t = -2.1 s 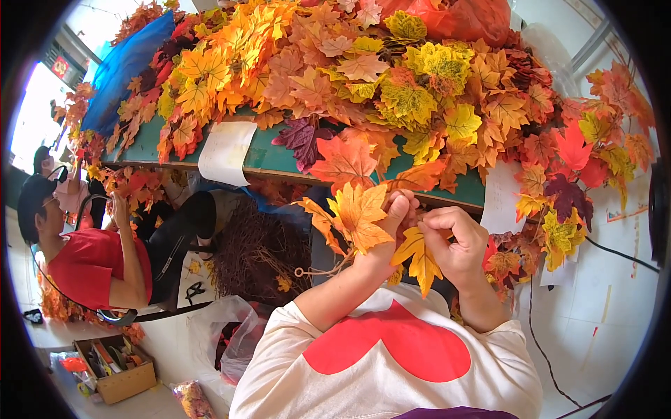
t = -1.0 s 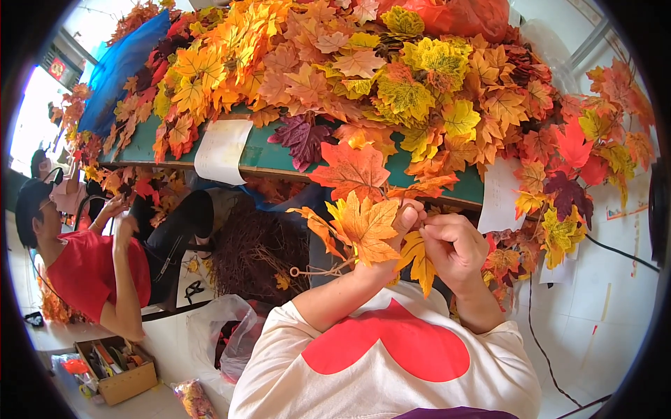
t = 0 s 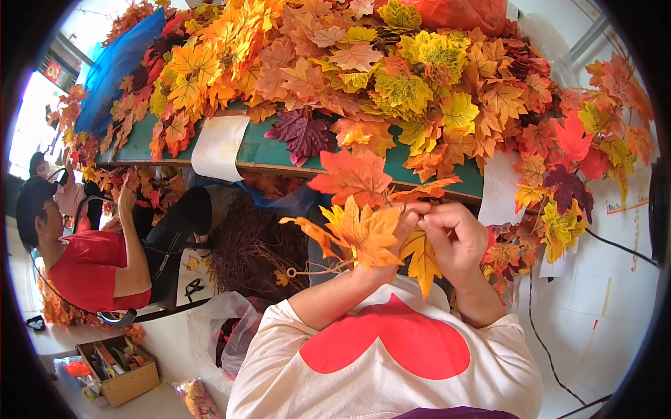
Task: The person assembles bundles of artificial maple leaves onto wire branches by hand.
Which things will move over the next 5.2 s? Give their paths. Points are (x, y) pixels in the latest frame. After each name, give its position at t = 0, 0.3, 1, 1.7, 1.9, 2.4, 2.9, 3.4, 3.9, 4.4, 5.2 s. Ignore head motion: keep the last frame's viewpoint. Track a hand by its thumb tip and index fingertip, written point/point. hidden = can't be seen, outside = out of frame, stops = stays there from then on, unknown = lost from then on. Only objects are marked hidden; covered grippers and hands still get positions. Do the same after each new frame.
wire branch with maple leaves: (365, 209) (383, 178) (370, 208) (356, 181) (358, 179) (352, 176) (357, 179) (358, 183) (355, 189) stops
large yellow lobed leaf: (421, 258) (434, 219) (323, 222) (325, 204) (330, 200) (337, 195) (334, 189) (332, 196) (332, 208) stops
small yellow maple leaf: (458, 112) (458, 112) (458, 112) (449, 107) (431, 114) (493, 149) (393, 275) (403, 246) (403, 253) stops
left hand: (411, 215)/(418, 209) (407, 218)/(412, 197) (371, 238)/(376, 242) (341, 197)/(357, 190) (346, 195)/(359, 183) (349, 186)/(364, 180) (371, 198)/(378, 188) (373, 198)/(377, 188) (376, 203)/(381, 193) (381, 204)/(387, 198) (379, 204)/(390, 202)
right hand: (425, 219)/(435, 219) (424, 186)/(424, 184) (335, 220)/(330, 206) (439, 106)/(440, 105) (456, 95)/(453, 93) (498, 107)/(495, 113) (374, 240)/(361, 209) (394, 214)/(401, 208) (396, 221)/(404, 215) (400, 221)/(409, 217) (402, 222)/(408, 218)

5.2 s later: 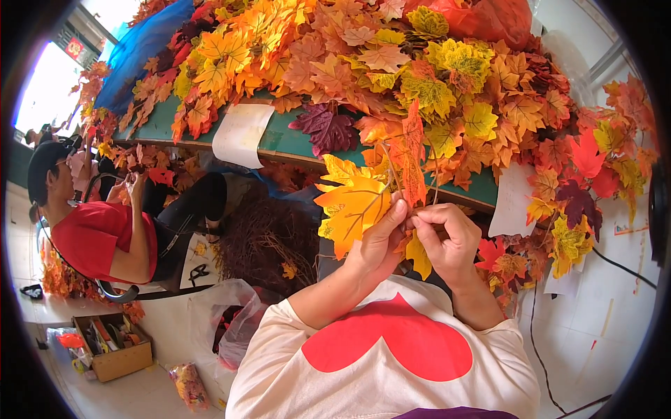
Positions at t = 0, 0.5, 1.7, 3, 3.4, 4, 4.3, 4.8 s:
wire branch with maple leaves: (380, 186) (383, 189) (387, 191) (335, 175) (304, 182) (156, 222) (266, 194) (383, 223)
large yellow lobed leaf: (354, 204) (357, 206) (362, 209) (290, 183) (269, 187) (131, 217) (233, 186) (373, 228)
small yellow maple leaf: (418, 253) (418, 254) (417, 252) (354, 193) hidden hidden hidden (421, 199)
left hand: (398, 200)/(408, 201) (402, 205)/(408, 198) (402, 203)/(408, 207) (319, 198)/(332, 178) (290, 196)/(305, 180) (151, 216)/(153, 198) (245, 214)/(261, 192) (408, 229)/(412, 219)
right hand: (418, 220)/(425, 217) (417, 219)/(426, 216) (418, 213)/(429, 214) (416, 184)/(404, 192) (330, 234)/(332, 225) (391, 258)/(395, 253) (410, 248)/(402, 240) (404, 302)/(414, 239)

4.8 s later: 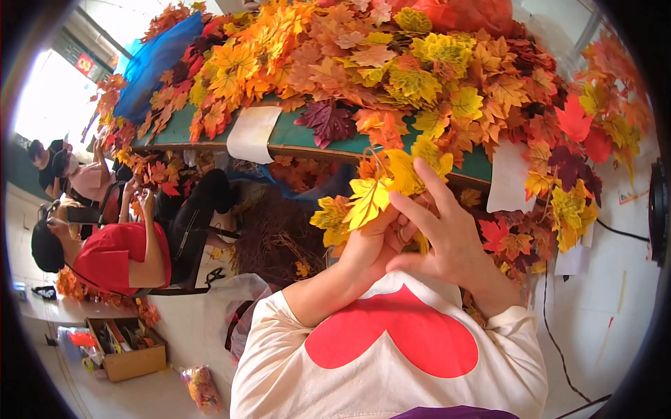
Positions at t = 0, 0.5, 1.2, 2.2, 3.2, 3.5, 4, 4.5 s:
wire branch with maple leaves: (377, 194) (393, 197) (396, 188) (395, 203) (403, 224) (410, 225) (394, 225) (397, 220)
large yellow lobed leaf: (369, 199) (382, 200) (383, 187) (375, 207) (420, 252) (430, 253) (397, 242) (388, 236)
small yellow maple leaf: (411, 170) (438, 202) (440, 197) (432, 221) (440, 203) (434, 207) (423, 215) (423, 246)
left hand: (400, 197)/(405, 190) (398, 201)/(405, 193) (384, 202)/(407, 197) (384, 235)/(398, 226) (414, 271)/(421, 260) (416, 269)/(420, 265) (405, 267)/(407, 254) (396, 259)/(402, 251)
right hand: (399, 262)/(398, 194) (425, 190)/(421, 168) (429, 179)/(427, 161) (436, 203)/(427, 175) (435, 224)/(433, 195) (434, 227)/(430, 201) (423, 233)/(419, 208) (425, 232)/(424, 207)

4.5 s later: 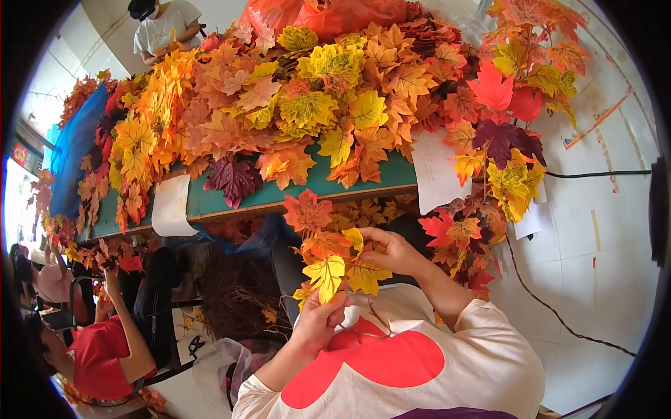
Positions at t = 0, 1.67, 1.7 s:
wire branch with maple leaves: (330, 257) (354, 262) (354, 263)
large yellow lobed leaf: (326, 275) (353, 304) (353, 304)
small yellow maple leaf: (365, 272) (381, 274) (381, 275)
right hand: (363, 258)/(353, 233) (360, 107)/(387, 94) (360, 107)/(385, 93)

